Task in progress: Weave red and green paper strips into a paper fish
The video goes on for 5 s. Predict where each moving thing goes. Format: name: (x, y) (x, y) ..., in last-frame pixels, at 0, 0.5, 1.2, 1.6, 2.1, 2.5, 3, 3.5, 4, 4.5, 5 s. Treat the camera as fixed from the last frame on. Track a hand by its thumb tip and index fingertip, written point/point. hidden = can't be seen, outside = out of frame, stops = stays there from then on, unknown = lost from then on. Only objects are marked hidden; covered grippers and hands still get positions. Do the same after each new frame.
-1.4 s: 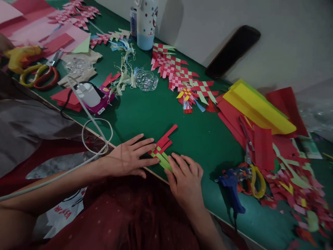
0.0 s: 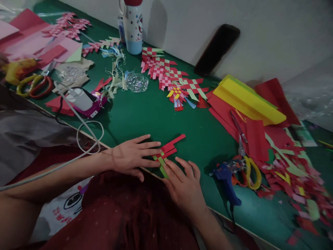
left hand: (144, 181)/(160, 164) (142, 182)/(155, 164) (151, 184)/(160, 162) (150, 182)/(159, 161) (149, 182)/(159, 162) (149, 160)/(153, 150) (160, 158)/(164, 150) (160, 175)/(166, 164) (159, 190)/(168, 169) (158, 190)/(168, 169) (158, 189)/(171, 163)
right hand: (164, 176)/(162, 165) (163, 177)/(162, 165) (169, 181)/(167, 169) (168, 180)/(165, 172) (168, 163)/(164, 154) (169, 162)/(164, 155) (180, 152)/(176, 142) (180, 161)/(175, 151) (175, 167)/(170, 157) (178, 166)/(175, 156) (178, 166)/(175, 157)

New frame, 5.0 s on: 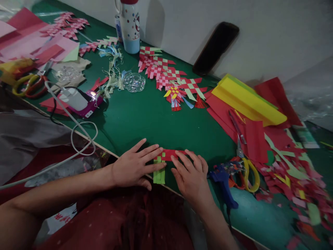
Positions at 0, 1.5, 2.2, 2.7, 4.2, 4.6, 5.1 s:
red and green woven paper strips: (163, 158) (163, 159) (163, 159) (163, 159) (163, 160) (161, 163) (164, 166)
right hand: (174, 167)/(171, 158) (162, 185)/(161, 176) (167, 182)/(165, 171) (170, 170)/(169, 158) (161, 185)/(159, 176) (161, 187)/(155, 182) (169, 183)/(163, 179)

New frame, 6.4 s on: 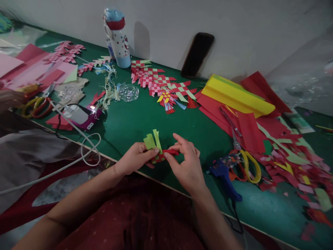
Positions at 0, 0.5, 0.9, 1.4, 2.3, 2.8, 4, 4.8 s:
red and green woven paper strips: (159, 149) (157, 151) (158, 150) (156, 147) (157, 149) (156, 151) (153, 159) (152, 160)
left hand: (161, 150)/(161, 156) (161, 154)/(162, 157) (160, 156)/(165, 157) (158, 154)/(164, 153) (153, 155)/(162, 158) (152, 156)/(157, 160) (147, 153)/(156, 138) (147, 168)/(151, 163)
right hand: (167, 153)/(172, 134) (168, 153)/(171, 136) (168, 152)/(172, 136) (169, 151)/(166, 148) (168, 151)/(166, 151) (167, 154)/(166, 156) (172, 165)/(169, 160) (161, 169)/(161, 172)

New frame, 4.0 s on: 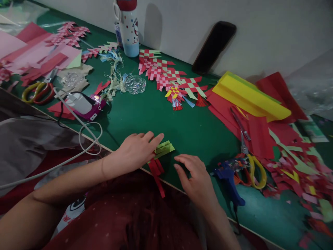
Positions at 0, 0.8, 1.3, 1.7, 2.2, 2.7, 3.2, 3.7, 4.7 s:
left hand: (152, 150)/(162, 136) (151, 165)/(155, 161) (152, 155)/(159, 153) (154, 155)/(158, 153) (152, 155)/(158, 156) (152, 155)/(155, 159) (150, 154)/(161, 152) (153, 155)/(154, 161) (153, 154)/(154, 160)
right hand: (177, 165)/(175, 159) (164, 167)/(164, 170) (162, 167)/(160, 170) (166, 165)/(164, 167) (163, 166)/(160, 168) (165, 165)/(163, 167) (164, 167)/(161, 167) (167, 163)/(165, 165) (170, 150)/(170, 147)

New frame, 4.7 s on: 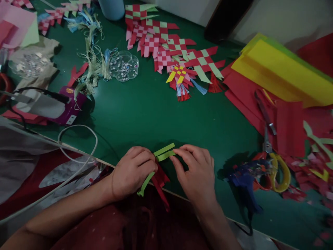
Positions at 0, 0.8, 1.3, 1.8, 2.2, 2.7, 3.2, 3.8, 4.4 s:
left hand: (154, 165)/(156, 170) (154, 165)/(155, 171) (154, 166)/(155, 171) (153, 165)/(157, 166) (153, 165)/(159, 166) (154, 164)/(160, 162) (147, 163)/(161, 162) (151, 164)/(158, 164) (153, 165)/(156, 167)
right hand: (175, 156)/(174, 152) (181, 158)/(173, 152) (177, 177)/(169, 173) (167, 186)/(163, 185) (169, 192)/(160, 187) (169, 189)/(164, 187) (177, 179)/(171, 180) (173, 176)/(168, 174) (171, 181)/(168, 179)

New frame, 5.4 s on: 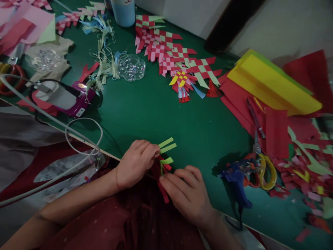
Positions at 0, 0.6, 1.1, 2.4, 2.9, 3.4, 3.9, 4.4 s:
right hand: (169, 183)/(160, 181) (170, 185)/(161, 180) (180, 167)/(172, 164) (175, 179)/(166, 178) (177, 152)/(171, 145) (175, 142)/(172, 137) (176, 144)/(173, 138) (174, 159)/(169, 155)

